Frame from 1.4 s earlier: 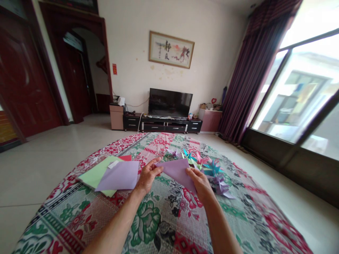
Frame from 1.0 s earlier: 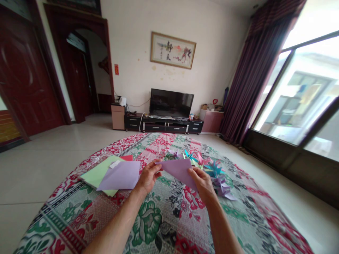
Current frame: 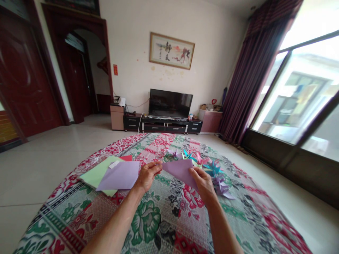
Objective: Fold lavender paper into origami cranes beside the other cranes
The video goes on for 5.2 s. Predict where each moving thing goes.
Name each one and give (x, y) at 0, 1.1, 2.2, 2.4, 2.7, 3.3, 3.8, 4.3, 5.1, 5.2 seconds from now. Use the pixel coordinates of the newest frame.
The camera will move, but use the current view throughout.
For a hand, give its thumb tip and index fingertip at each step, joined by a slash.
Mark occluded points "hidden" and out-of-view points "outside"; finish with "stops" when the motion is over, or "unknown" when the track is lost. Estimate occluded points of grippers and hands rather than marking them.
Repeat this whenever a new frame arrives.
lavender paper sheet: (182, 171) (183, 170) (182, 171) (181, 171) (179, 174) (175, 177) (166, 163) (174, 167) stops
left hand: (162, 166)/(161, 163) (160, 167)/(160, 164) (160, 168)/(159, 166) (161, 170)/(161, 169) (163, 171)/(164, 166) (169, 174)/(168, 179) (160, 161)/(158, 168) (164, 166)/(162, 172) (164, 166)/(163, 170) (165, 166)/(161, 173)
right hand: (192, 169)/(188, 170) (192, 169)/(190, 171) (193, 169)/(189, 171) (192, 170)/(189, 172) (187, 172)/(187, 175) (179, 174)/(178, 178) (171, 172)/(169, 168) (167, 174)/(166, 174) (177, 170)/(177, 172) (180, 170)/(180, 171)

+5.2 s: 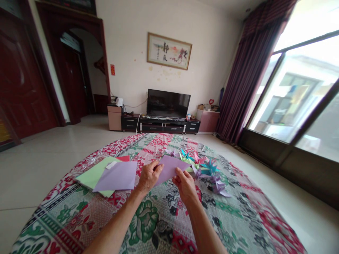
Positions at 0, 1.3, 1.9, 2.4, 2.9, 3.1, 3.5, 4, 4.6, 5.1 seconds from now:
lavender paper sheet: (169, 167) (167, 168) (168, 168) (171, 184) (172, 187) (173, 187) (174, 188) (178, 175) (177, 174) (176, 173)
left hand: (162, 165)/(159, 172) (161, 166)/(157, 172) (161, 166)/(159, 170) (168, 176)/(167, 181) (170, 178)/(168, 183) (170, 179)/(168, 183) (171, 179)/(169, 184) (166, 177)/(164, 178) (170, 172)/(168, 179) (168, 171)/(167, 178)
right hand: (177, 169)/(178, 170) (188, 166)/(189, 168) (192, 166)/(191, 169) (177, 172)/(175, 169) (177, 173)/(175, 173) (177, 172)/(176, 174) (177, 172)/(176, 175) (187, 165)/(186, 166) (186, 163)/(185, 164) (181, 168)/(184, 175)

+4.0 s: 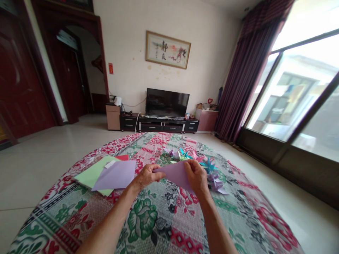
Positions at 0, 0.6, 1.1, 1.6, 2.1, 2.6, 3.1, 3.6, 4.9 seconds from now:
lavender paper sheet: (177, 174) (176, 172) (174, 171) (176, 170) (176, 170) (173, 171) (174, 186) (174, 209) (182, 190)
left hand: (165, 175)/(163, 176) (168, 171)/(167, 177) (167, 169)/(166, 176) (161, 165)/(158, 171) (154, 159)/(155, 167) (166, 168)/(166, 175) (168, 177)/(166, 182) (173, 194)/(170, 196) (175, 179)/(166, 187)
right hand: (186, 163)/(185, 164) (184, 161)/(183, 163) (180, 167)/(182, 174) (182, 167)/(187, 174) (181, 166)/(186, 174) (178, 166)/(179, 172) (178, 168)/(179, 159) (172, 173)/(171, 177) (189, 161)/(188, 165)

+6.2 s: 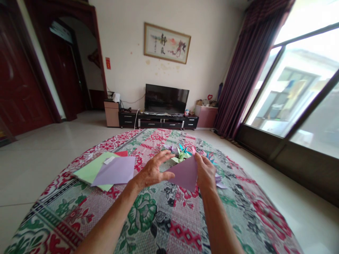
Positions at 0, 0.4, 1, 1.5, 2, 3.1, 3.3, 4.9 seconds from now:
lavender paper sheet: (185, 174) (184, 171) (183, 161) (177, 156) (170, 160) (168, 182) (165, 190) (165, 177)
left hand: (173, 175)/(175, 156) (176, 178)/(183, 167) (174, 169)/(180, 165) (171, 162)/(169, 165) (157, 150)/(151, 161) (151, 167)/(162, 153) (153, 174)/(162, 160) unknown
right hand: (197, 153)/(195, 157) (196, 153)/(194, 158) (198, 150)/(191, 153) (188, 153)/(184, 152) (180, 159)/(181, 152) (174, 168)/(172, 165) (167, 176)/(164, 170) (172, 178)/(170, 187)

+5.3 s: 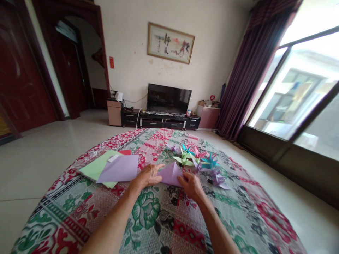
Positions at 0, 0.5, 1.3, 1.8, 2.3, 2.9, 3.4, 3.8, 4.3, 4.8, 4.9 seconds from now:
lavender paper sheet: (171, 175) (172, 177) (172, 178) (170, 174) (167, 175) (168, 177) (170, 179) (180, 169) (182, 166) stops
left hand: (161, 177)/(165, 168) (164, 175)/(168, 170) (163, 174)/(168, 170) (168, 166)/(168, 165) (167, 165)/(160, 170) (169, 166)/(164, 172) (170, 168)/(168, 174) (165, 171)/(168, 163) (166, 162)/(165, 157) (165, 157)/(163, 157) (164, 157)/(163, 156)
right hand: (179, 177)/(184, 185) (180, 180)/(180, 182) (177, 175)/(178, 179) (175, 172)/(175, 173) (174, 172)/(173, 173) (173, 168)/(171, 168) (172, 167)/(170, 170) (187, 158)/(184, 161) (191, 157)/(188, 159) (192, 157)/(190, 158) (192, 157)/(190, 158)

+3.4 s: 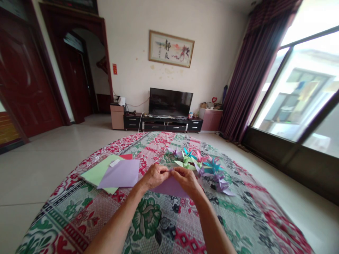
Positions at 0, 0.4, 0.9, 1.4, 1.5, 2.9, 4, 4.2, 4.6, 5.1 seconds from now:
lavender paper sheet: (171, 185) (181, 175) (183, 171) (184, 170) (184, 170) (183, 171) (166, 169) (166, 169) (165, 169) (165, 180)
left hand: (171, 173)/(169, 179) (165, 177)/(168, 168) (166, 166)/(166, 161) (165, 162)/(164, 161) (164, 162)/(163, 161) (161, 160)/(162, 163) (163, 163)/(162, 163) (163, 163)/(162, 163) (162, 163)/(161, 163) (164, 172)/(161, 175)
right hand: (172, 172)/(171, 175) (188, 163)/(185, 165) (192, 162)/(189, 163) (193, 162)/(191, 162) (193, 162)/(191, 162) (193, 162)/(190, 163) (185, 169)/(183, 166) (185, 168)/(184, 168) (187, 168)/(186, 169) unknown

